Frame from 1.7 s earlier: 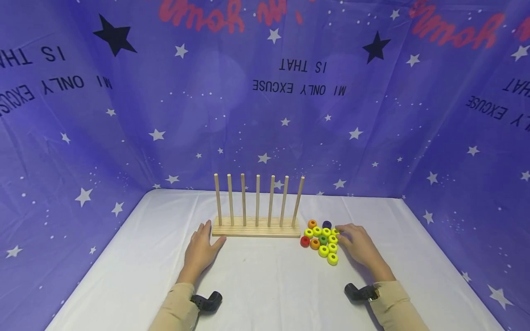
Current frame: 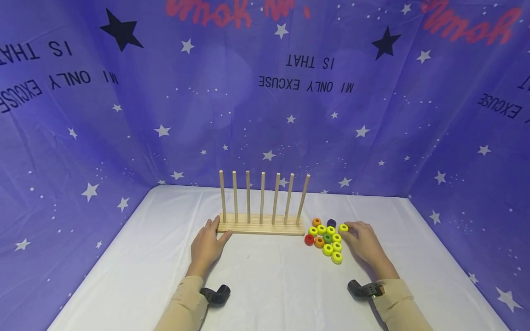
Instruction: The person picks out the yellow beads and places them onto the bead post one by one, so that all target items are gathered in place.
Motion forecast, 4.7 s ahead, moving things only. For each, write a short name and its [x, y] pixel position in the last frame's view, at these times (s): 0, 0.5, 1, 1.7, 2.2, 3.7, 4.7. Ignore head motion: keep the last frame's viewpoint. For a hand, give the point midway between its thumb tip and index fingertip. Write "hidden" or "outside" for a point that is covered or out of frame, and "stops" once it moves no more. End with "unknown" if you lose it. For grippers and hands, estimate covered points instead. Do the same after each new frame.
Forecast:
yellow bead: [344, 228] [342, 212] [332, 181] [300, 159] [270, 157] [221, 169] [221, 174]
right hand: [343, 229] [343, 212] [332, 182] [298, 159] [267, 158] [218, 169] [217, 175]

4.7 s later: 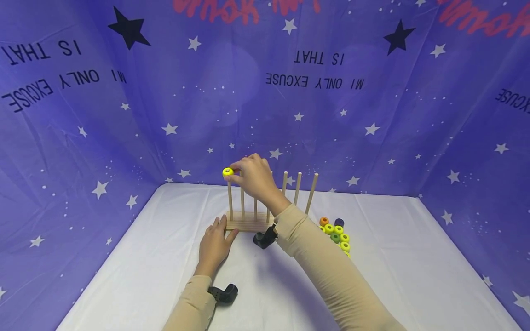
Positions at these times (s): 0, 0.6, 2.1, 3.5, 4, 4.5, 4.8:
yellow bead: [228, 172] [228, 173] [232, 218] stops
right hand: [224, 174] [225, 174] [255, 155] [330, 170] [342, 190] [347, 209] [349, 218]

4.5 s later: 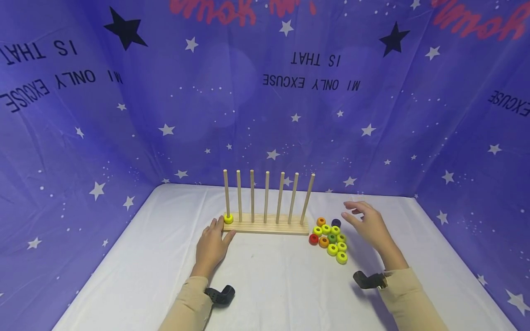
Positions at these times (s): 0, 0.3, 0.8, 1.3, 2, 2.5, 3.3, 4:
right hand: [344, 209] [346, 218] [345, 227] [344, 233] [342, 237] stops

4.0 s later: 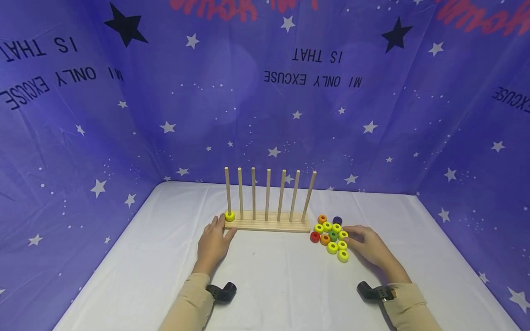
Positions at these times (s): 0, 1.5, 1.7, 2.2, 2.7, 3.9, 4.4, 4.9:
yellow bead: [343, 235] [345, 200] [342, 192] [333, 173] [323, 162] [269, 157] [244, 160] [228, 163]
right hand: [343, 235] [345, 199] [342, 191] [332, 172] [322, 161] [268, 156] [241, 161] [225, 163]

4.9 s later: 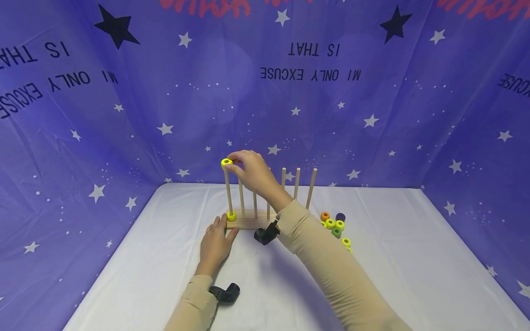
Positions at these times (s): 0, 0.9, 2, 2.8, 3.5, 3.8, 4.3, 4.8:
yellow bead: [227, 163] [224, 167] [225, 170] [231, 212] stops
right hand: [223, 164] [221, 167] [223, 170] [224, 170] [241, 157] [256, 152] [293, 148] [324, 159]

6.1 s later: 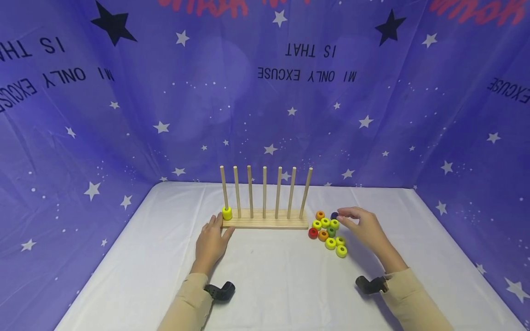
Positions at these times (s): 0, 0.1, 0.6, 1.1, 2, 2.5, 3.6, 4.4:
yellow bead: [340, 241] [340, 241] [340, 241] [340, 241] [340, 241] [340, 241] [343, 240] [347, 221]
right hand: [338, 214] [340, 219] [340, 239] [339, 241] [340, 237] [339, 240] [341, 240] [344, 221]

